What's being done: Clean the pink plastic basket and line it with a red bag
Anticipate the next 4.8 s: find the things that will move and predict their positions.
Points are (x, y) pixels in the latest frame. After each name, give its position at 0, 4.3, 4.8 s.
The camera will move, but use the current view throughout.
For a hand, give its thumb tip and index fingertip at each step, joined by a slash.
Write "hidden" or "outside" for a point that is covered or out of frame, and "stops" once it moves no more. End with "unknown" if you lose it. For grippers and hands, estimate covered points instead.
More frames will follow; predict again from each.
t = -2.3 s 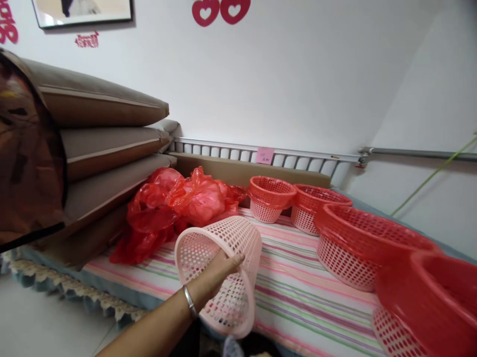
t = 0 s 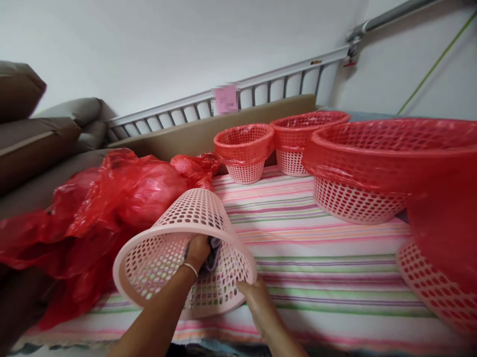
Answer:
gray-purple cleaning cloth: (211, 254) (206, 257) (212, 301)
left hand: (209, 238)/(214, 228) (216, 243)/(215, 235) (217, 284)/(228, 272)
right hand: (237, 282)/(231, 263) (240, 291)/(237, 273) (242, 300)/(235, 286)

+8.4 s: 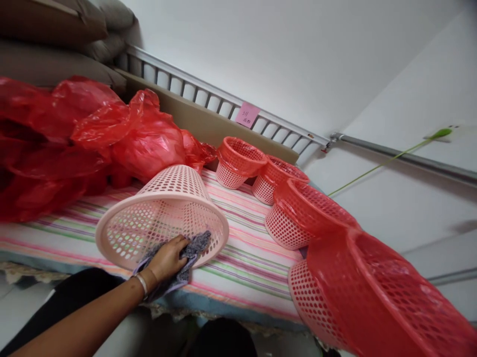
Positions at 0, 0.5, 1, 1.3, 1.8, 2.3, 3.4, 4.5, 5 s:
pink plastic basket: (165, 218) (170, 219) (172, 220) (178, 222) (198, 226) (214, 223) (202, 217) (201, 215) (197, 211)
gray-purple cleaning cloth: (176, 263) (176, 262) (185, 238) (191, 221) (191, 221) (203, 215) hidden (182, 204) (177, 202)

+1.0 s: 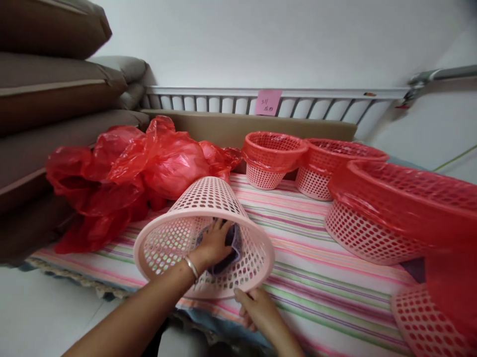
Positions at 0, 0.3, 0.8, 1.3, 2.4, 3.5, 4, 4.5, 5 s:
pink plastic basket: (205, 239) (211, 240) (233, 244) (252, 238) (236, 232) (234, 229) (229, 226) (226, 229) (234, 227)
gray-purple cleaning cloth: (215, 268) (217, 248) (217, 248) (237, 229) hidden (212, 218) (207, 217) (170, 244) (213, 214)
right hand: (233, 290)/(236, 303) (221, 329)/(214, 321) (234, 286)/(231, 266) (245, 232)/(252, 218) unknown

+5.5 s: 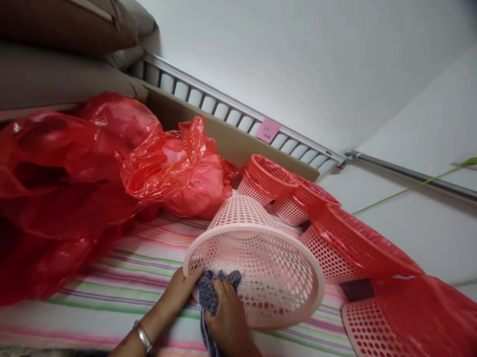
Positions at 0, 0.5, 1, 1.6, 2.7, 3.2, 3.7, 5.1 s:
pink plastic basket: (252, 262) (263, 268) (265, 266) (259, 267) (255, 270) (263, 270) hidden (253, 265)
gray-purple cleaning cloth: (215, 300) (234, 275) (240, 254) (230, 304) (221, 308) (235, 255) (223, 287) (220, 304)
left hand: (202, 264)/(203, 268) (214, 277)/(217, 278) (212, 275)/(214, 267) (206, 267)/(208, 275) (205, 269)/(207, 265) (206, 272)/(211, 267) unknown
right hand: (213, 309)/(209, 282) (232, 272)/(230, 255) (230, 241)/(230, 234) (227, 301)/(223, 275) (217, 324)/(213, 295) (228, 235)/(226, 231) (216, 284)/(216, 262) (215, 309)/(209, 289)

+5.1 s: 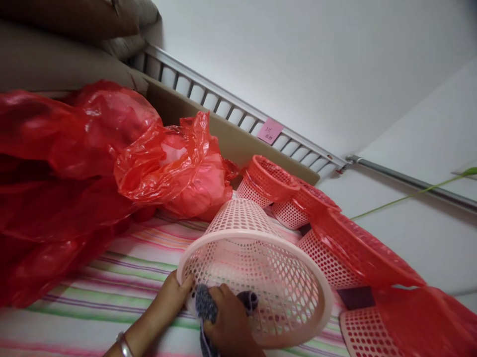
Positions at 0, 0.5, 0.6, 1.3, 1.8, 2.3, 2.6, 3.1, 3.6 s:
pink plastic basket: (253, 272) (259, 267) (259, 266) (248, 270) (256, 262) (250, 268) (257, 271) (254, 262) hidden
gray-purple cleaning cloth: (218, 312) (235, 251) (235, 249) (216, 305) (233, 247) (213, 311) (224, 281) (233, 251) (213, 332)
left hand: (197, 272)/(200, 276) (201, 272)/(206, 276) (202, 272)/(206, 281) (192, 257)/(195, 263) (197, 263)/(202, 264) (195, 266)/(200, 269) (200, 274)/(207, 274) (196, 269)/(200, 262) unknown
right hand: (212, 318)/(206, 295) (225, 232)/(225, 226) (225, 230)/(224, 224) (211, 303)/(205, 280) (222, 228)/(222, 224) (208, 314)/(202, 290) (220, 271)/(219, 254) (222, 234)/(223, 230) (204, 325)/(200, 299)

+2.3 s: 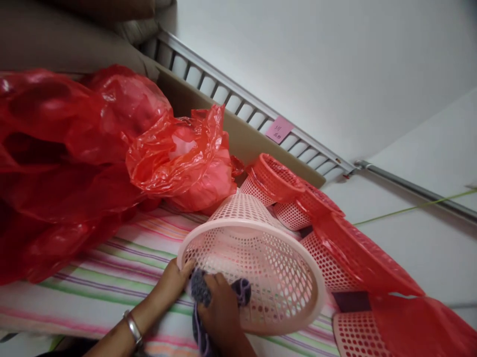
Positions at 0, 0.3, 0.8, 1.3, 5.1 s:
gray-purple cleaning cloth: (212, 301) (224, 274) (234, 246) (212, 320) (216, 312)
right hand: (207, 303)/(203, 281) (220, 264)/(221, 248) (224, 229)/(225, 225) (204, 314)/(200, 289) (219, 319)/(208, 282)

